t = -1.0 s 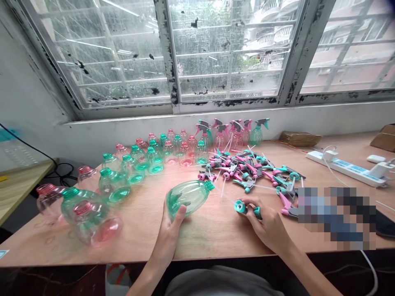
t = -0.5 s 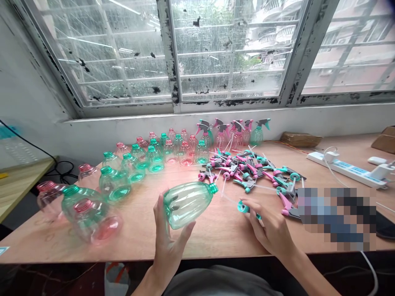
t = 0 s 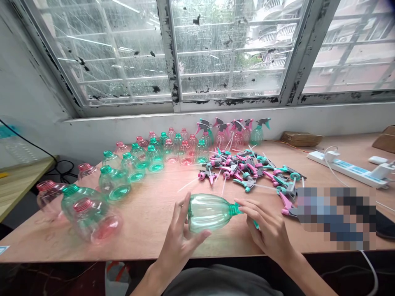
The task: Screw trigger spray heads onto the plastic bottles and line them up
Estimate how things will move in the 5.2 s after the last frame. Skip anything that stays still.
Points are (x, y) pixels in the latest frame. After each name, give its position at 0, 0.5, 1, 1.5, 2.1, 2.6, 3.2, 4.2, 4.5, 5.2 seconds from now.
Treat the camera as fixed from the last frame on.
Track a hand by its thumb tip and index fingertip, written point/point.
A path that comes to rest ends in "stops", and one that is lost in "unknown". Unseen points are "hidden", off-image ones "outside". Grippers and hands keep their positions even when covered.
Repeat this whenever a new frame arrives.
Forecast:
green translucent plastic bottle: (211, 212) (208, 212) (213, 218) (213, 218) (212, 220) (214, 220) (215, 221) (215, 220) (217, 224) (214, 221)
teal and grey trigger spray head: (251, 215) (251, 227) (255, 213) (255, 214) (256, 213) (258, 210) stops
left hand: (204, 223)/(187, 192) (197, 213)/(193, 193) (210, 236)/(196, 196) (211, 235)/(204, 200) (209, 241)/(204, 202) (204, 244)/(193, 196) (205, 248)/(194, 198) (204, 236)/(204, 204) (205, 250)/(204, 207) (204, 246)/(197, 201)
right hand: (251, 216)/(238, 212) (235, 227)/(230, 209) (238, 221)/(235, 208) (236, 222)/(236, 220) (239, 220)/(239, 219) (241, 217)/(242, 216) (240, 216)/(241, 213) (241, 220)/(239, 210) (244, 216)/(243, 215) (241, 220)/(240, 216)

